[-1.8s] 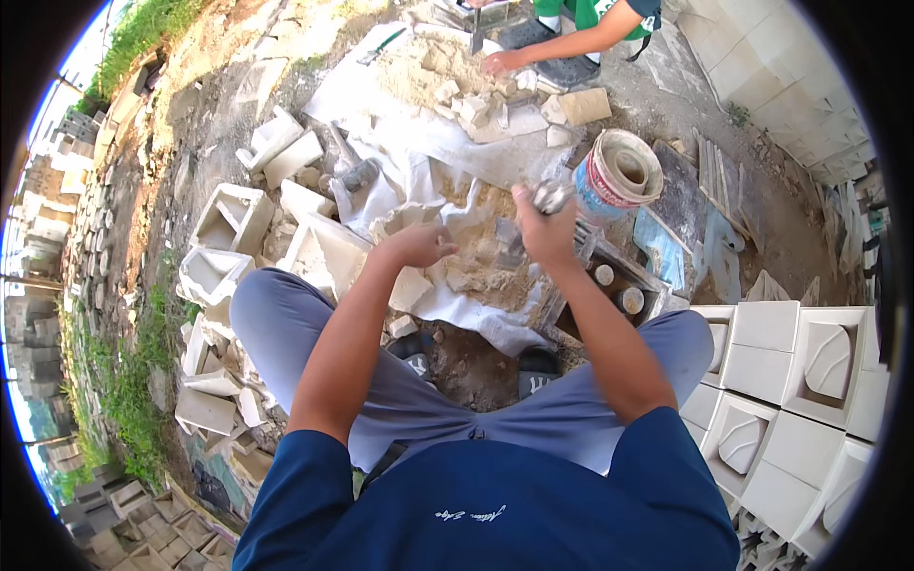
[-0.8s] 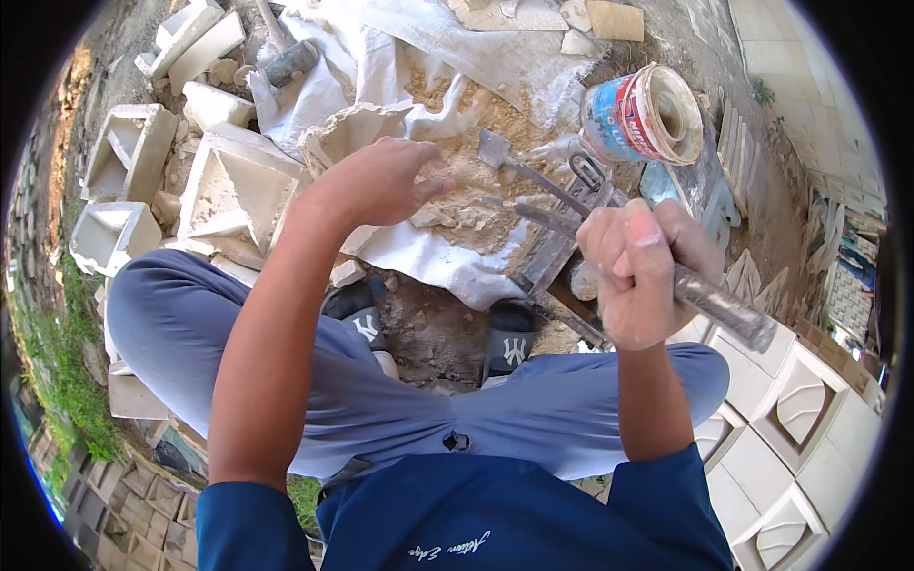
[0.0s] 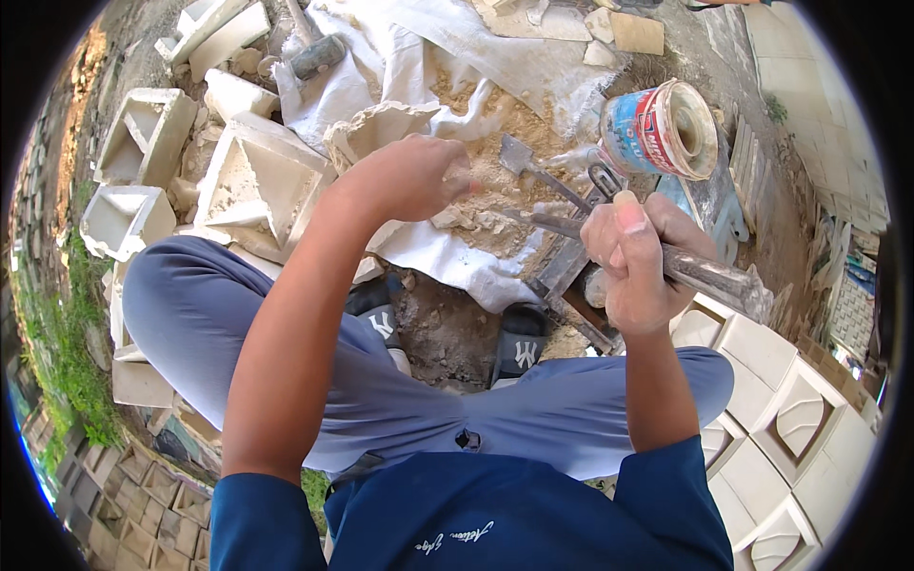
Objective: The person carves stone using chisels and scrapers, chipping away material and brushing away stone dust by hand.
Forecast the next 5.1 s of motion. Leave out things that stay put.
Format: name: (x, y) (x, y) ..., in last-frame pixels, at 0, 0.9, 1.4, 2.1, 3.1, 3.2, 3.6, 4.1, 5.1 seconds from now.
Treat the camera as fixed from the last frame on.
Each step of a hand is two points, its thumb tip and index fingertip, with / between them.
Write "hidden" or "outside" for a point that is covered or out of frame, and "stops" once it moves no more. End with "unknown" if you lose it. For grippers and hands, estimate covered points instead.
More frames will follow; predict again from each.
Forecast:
bundle of thick steel chisels: (638, 253) (649, 222) (588, 211) (629, 198) (575, 178) (590, 168) (580, 169) (626, 167) (558, 179)
left hand: (474, 188)/(456, 159) (461, 184)/(445, 160) (461, 180)/(441, 155) (467, 186)/(448, 160) (460, 181)/(440, 151) (457, 186)/(438, 158) (455, 181)/(438, 154) (461, 186)/(445, 163) (425, 168)/(437, 155)
right hand: (606, 207)/(613, 252) (639, 167)/(644, 223) (608, 174)/(598, 210) (587, 149)/(583, 191) (574, 138)/(576, 160) (584, 119)/(584, 151) (566, 124)/(567, 156) (615, 117)/(614, 137) (556, 137)/(550, 154)

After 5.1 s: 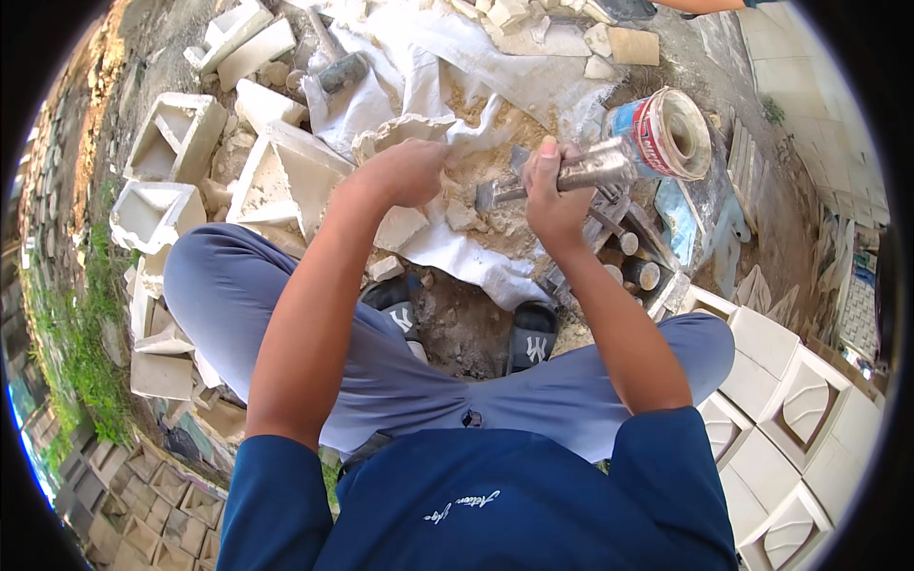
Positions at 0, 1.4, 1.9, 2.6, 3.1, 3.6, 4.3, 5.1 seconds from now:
bundle of thick steel chisels: (557, 177) (504, 125) (439, 108) (440, 141) (439, 138) (443, 136) (439, 143) (449, 135)
slim wide-bladed steel chisel: hidden hidden (574, 196) (558, 184) (560, 226) (569, 223) (595, 221) (570, 249)
left hand: (440, 172)/(450, 160) (506, 171)/(495, 135) (472, 86)/(468, 117) (473, 113)/(473, 142) (472, 109)/(471, 147) (481, 116)/(479, 153) (479, 116)/(475, 151) (490, 118)/(483, 155)
right hand: (554, 141)/(549, 155) (494, 143)/(507, 113) (585, 215)/(595, 204) (558, 150)/(544, 178) (573, 185)/(552, 217) (580, 183)/(562, 220) (606, 180)/(585, 222) (591, 225)/(572, 257)

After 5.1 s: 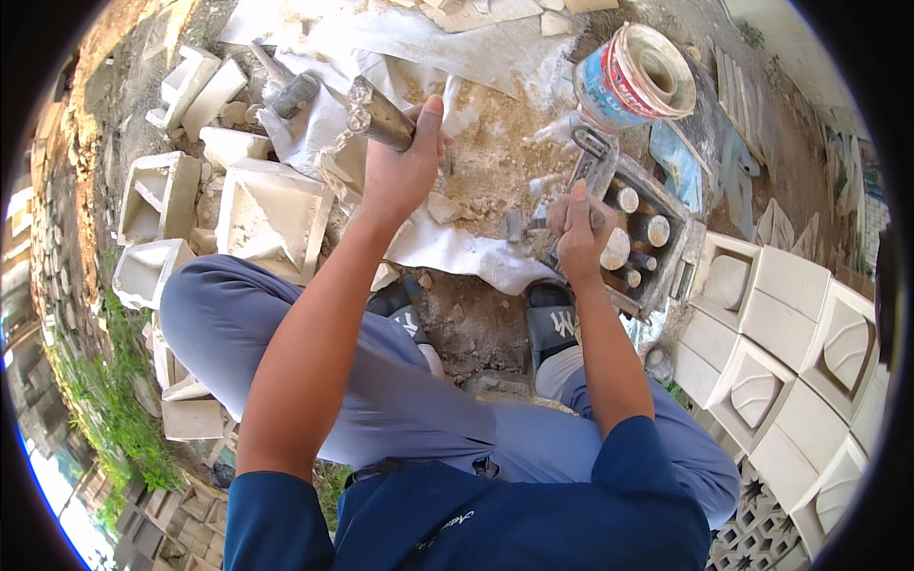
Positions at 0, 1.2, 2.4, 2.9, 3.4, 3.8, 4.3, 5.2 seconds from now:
bundle of thick steel chisels: (400, 130) (447, 99) (426, 158) (427, 151) (407, 163) (400, 164) (417, 169) (402, 190)
slim wide-bladed steel chisel: (557, 221) (542, 302) (518, 255) (510, 251) (495, 249) (499, 248) (517, 247) (487, 244)
left hand: (437, 100)/(443, 142) (473, 84)/(458, 131) (465, 124)/(461, 160) (459, 120)/(458, 160) (453, 125)/(455, 164) (445, 124)/(450, 164) (461, 130)/(457, 172) (442, 158)/(439, 181)
right hand: (579, 190)/(567, 229) (534, 310)/(539, 286) (512, 268)/(508, 285) (513, 261)/(513, 281) (504, 267)/(506, 289) (507, 265)/(507, 289) (516, 263)/(511, 280) (493, 258)/(489, 282)

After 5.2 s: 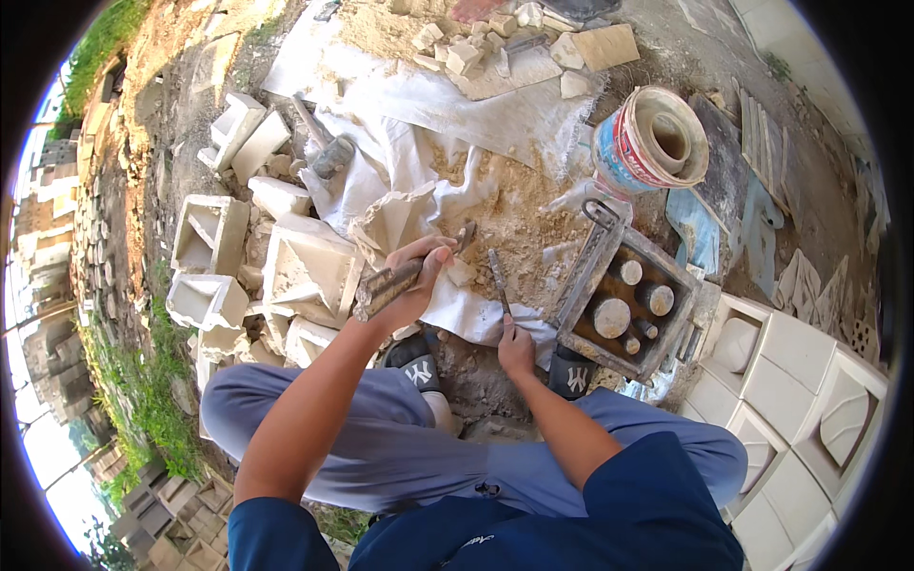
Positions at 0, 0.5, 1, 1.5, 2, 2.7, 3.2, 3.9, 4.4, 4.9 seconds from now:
bundle of thick steel chisels: (414, 270) (403, 242) (428, 224) (401, 279) (390, 295) (391, 291) (402, 297) (397, 285) (426, 305) (413, 309)
slim wide-bladed steel chisel: (504, 301) (499, 294) (548, 271) (515, 290) (511, 305) stops
left hand: (447, 245)/(447, 261) (430, 230)/(437, 238) (462, 228)/(458, 234) (416, 269)/(424, 273) (397, 278)/(411, 284) (412, 269)/(423, 281) (426, 272)/(429, 287) (424, 261)/(431, 273) (448, 284)/(455, 284) (436, 292)/(445, 288)
right hand: (507, 316)/(504, 336) (505, 308)/(504, 326) (547, 280)/(569, 297) (526, 310)/(532, 331) (522, 315)/(526, 331) (525, 320)/(528, 331) (526, 315)/(530, 332) (527, 326)/(531, 341) (523, 321)/(525, 328) (522, 328)/(521, 342)

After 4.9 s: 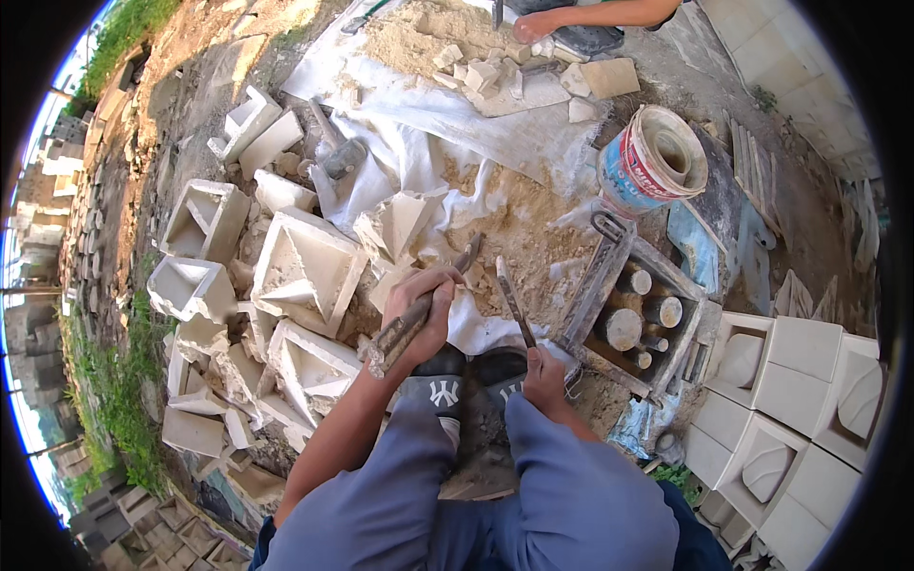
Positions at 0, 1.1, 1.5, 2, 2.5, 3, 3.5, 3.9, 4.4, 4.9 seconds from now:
bundle of thick steel chisels: (423, 304) (428, 314) (427, 312) (431, 315) (426, 311) (430, 316) (433, 315) stops
slim wide-bladed steel chisel: (520, 320) (513, 296) (518, 301) (512, 311) (527, 316) (536, 325) (539, 330) stops
left hand: (450, 286)/(459, 284) (453, 295)/(461, 293) (455, 292)/(462, 290) (455, 292)/(461, 291) (452, 293)/(455, 297) (455, 298)/(463, 295) stops
right hand: (530, 346)/(527, 364) (519, 321)/(516, 338) (524, 329)/(520, 346) (521, 328)/(520, 344) (535, 341)/(533, 356) (545, 350)/(541, 364) (546, 353)/(543, 367) (545, 358)/(542, 374) stops

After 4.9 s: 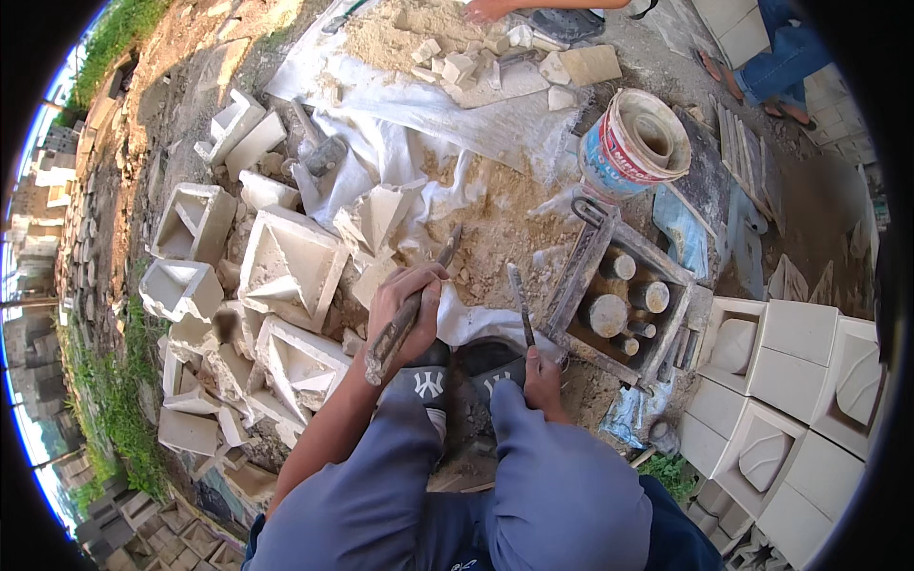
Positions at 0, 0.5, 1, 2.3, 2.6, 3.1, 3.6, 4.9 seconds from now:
bundle of thick steel chisels: (410, 307) (405, 302) (360, 265) (360, 294) (368, 306) (379, 314) (362, 305) (384, 312)
slim wide-bladed steel chisel: (526, 323) (515, 326) (513, 308) (487, 279) (499, 256) (493, 236) (478, 259) (508, 250)
left hand: (431, 285)/(437, 286) (428, 283)/(438, 281) (373, 221)/(379, 264) (359, 262)/(370, 298) (370, 274)/(386, 305) (387, 282)/(397, 314) (365, 271)/(380, 305) (393, 278)/(402, 310)
right hand: (530, 347)/(529, 366) (522, 341)/(524, 361) (516, 327)/(522, 347) (493, 290)/(497, 312) (491, 285)/(490, 303) (495, 270)/(495, 301) (491, 280)/(495, 307) (498, 282)/(495, 303)

